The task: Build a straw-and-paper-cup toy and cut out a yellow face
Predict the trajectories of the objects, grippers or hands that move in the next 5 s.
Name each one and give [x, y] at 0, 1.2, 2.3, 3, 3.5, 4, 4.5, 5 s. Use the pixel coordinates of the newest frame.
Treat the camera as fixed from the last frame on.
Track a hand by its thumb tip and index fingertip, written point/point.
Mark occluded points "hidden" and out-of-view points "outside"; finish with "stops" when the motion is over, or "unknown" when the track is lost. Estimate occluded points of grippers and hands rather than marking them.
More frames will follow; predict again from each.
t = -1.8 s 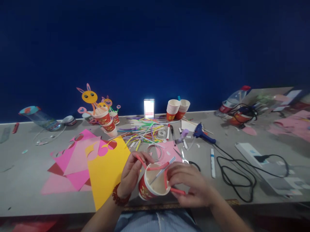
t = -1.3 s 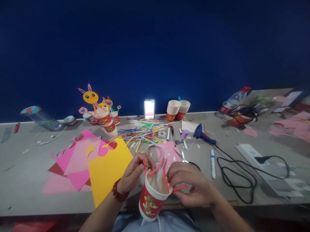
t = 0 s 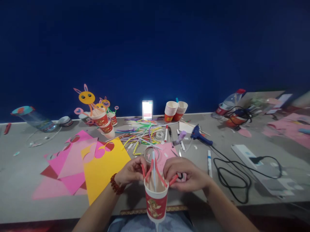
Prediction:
red paper cup with attached straws: [156, 197] [153, 188] [152, 181] [153, 180] [154, 182] [153, 182] [155, 186] [156, 186]
left hand: [143, 180]/[142, 171] [142, 175]/[141, 168] [143, 165]/[143, 161] [144, 166]/[142, 162] [144, 167]/[144, 163] [144, 167]/[144, 163] [146, 170]/[146, 166] [146, 169]/[146, 165]
right hand: [170, 188]/[169, 185] [167, 179]/[163, 177] [163, 172]/[161, 170] [164, 173]/[163, 170] [165, 174]/[163, 172] [165, 174]/[163, 171] [167, 181]/[168, 176] [167, 179]/[168, 175]

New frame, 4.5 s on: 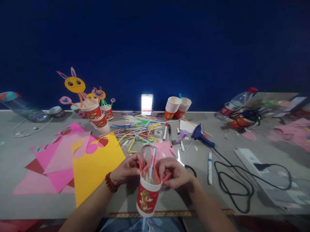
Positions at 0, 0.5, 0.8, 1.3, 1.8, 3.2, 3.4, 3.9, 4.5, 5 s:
red paper cup with attached straws: [149, 192] [150, 192] [150, 192] [150, 193] [150, 193] [150, 191] [150, 189] [151, 190] [154, 195] [150, 193]
left hand: [140, 173]/[140, 167] [140, 172]/[140, 166] [140, 172]/[140, 166] [140, 172]/[139, 166] [140, 172]/[139, 166] [140, 171]/[140, 166] [141, 170]/[140, 165] [140, 171]/[141, 167] [137, 183]/[140, 175] [153, 162]/[147, 166]
right hand: [163, 188]/[164, 181] [164, 186]/[164, 180] [164, 187]/[163, 178] [164, 187]/[158, 168] [164, 187]/[160, 172] [162, 184]/[163, 178] [162, 183]/[164, 177] [164, 184]/[164, 178] [169, 185]/[167, 179] [163, 189]/[162, 182]

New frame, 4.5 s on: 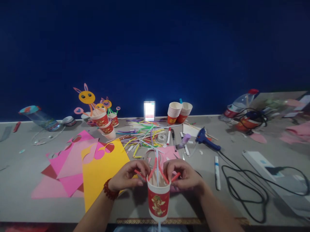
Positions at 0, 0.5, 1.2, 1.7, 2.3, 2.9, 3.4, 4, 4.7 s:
red paper cup with attached straws: [159, 197] [155, 195] [153, 194] [153, 192] [153, 191] [157, 187] [157, 192] [156, 191] [158, 192]
left hand: [142, 184]/[144, 177] [157, 164]/[151, 168] [154, 166]/[152, 168] [154, 164]/[152, 167] [155, 163]/[154, 162] [145, 168]/[152, 158] [141, 175]/[140, 174] [141, 171]/[141, 170] [141, 172]/[142, 170]
right hand: [173, 187]/[171, 182] [167, 192]/[166, 185] [165, 189]/[166, 186] [165, 187]/[165, 184] [164, 188]/[166, 184] [172, 184]/[172, 180] [171, 189]/[172, 184] [170, 189]/[171, 184] [171, 184]/[169, 179]

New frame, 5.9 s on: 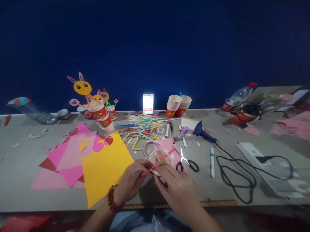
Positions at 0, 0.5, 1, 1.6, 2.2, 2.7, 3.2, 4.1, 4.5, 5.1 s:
red paper cup with attached straws: [159, 164] [159, 163] [159, 162] [156, 163] [155, 173] [154, 174] [154, 173] [152, 179] [152, 169] [157, 161]
left hand: [145, 173]/[148, 173] [146, 170]/[151, 169] [148, 168]/[149, 166] [145, 167]/[147, 167] [147, 169]/[150, 170] [149, 170]/[150, 169] [148, 170]/[150, 171] [144, 168]/[148, 171] [144, 166]/[145, 165] [145, 166]/[145, 163]
right hand: [158, 172]/[154, 172] [158, 168]/[155, 168] [158, 168]/[155, 167] [160, 171]/[154, 169] [161, 166]/[153, 166] [158, 165]/[157, 170] [157, 167]/[156, 172] [153, 168]/[154, 174] [158, 165]/[153, 167] [159, 174]/[156, 165]

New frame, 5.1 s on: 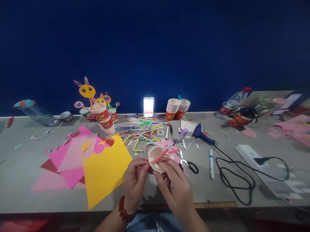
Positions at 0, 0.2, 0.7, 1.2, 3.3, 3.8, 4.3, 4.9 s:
red paper cup with attached straws: [157, 160] [157, 160] [157, 163] [160, 161] [159, 170] [157, 164] [161, 175] [162, 164]
blue hot glue gun: [202, 134] [202, 134] [202, 134] [202, 134] [203, 129] [231, 146] [190, 188] [190, 192]
left hand: [146, 166]/[146, 163] [148, 167]/[148, 164] [148, 175]/[155, 172] [148, 168]/[154, 163] [145, 166]/[148, 169] [149, 171]/[151, 170] [150, 174]/[155, 174] [154, 175]/[159, 173]
right hand: [159, 173]/[156, 164] [159, 169]/[155, 165] [161, 169]/[156, 167] [160, 169]/[156, 167] [205, 133]/[205, 131] [217, 150]/[214, 153] [183, 195]/[185, 196] [186, 199]/[186, 195]

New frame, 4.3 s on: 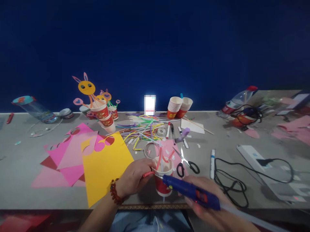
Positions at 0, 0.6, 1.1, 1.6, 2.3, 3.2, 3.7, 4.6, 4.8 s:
red paper cup with attached straws: [163, 176] [163, 165] [164, 165] [164, 165] [164, 165] [164, 167] [164, 166] [160, 161] [159, 161]
blue hot glue gun: [193, 192] [193, 196] [190, 195] [191, 196] [192, 197] [201, 136] [201, 132] [203, 134] [203, 134]
left hand: [151, 175]/[156, 175] [155, 176]/[160, 174] [158, 173]/[159, 170] [156, 174]/[159, 172] [155, 175]/[159, 172] [153, 178]/[159, 173] [152, 176]/[159, 171] [152, 172]/[156, 170] [152, 172]/[154, 170]
right hand: [185, 198]/[187, 199] [188, 202]/[188, 198] [189, 200]/[187, 196] [189, 201]/[191, 199] [189, 203]/[194, 204] [204, 142]/[206, 138] [202, 135]/[204, 131] [163, 170]/[161, 170] [162, 170]/[161, 169]

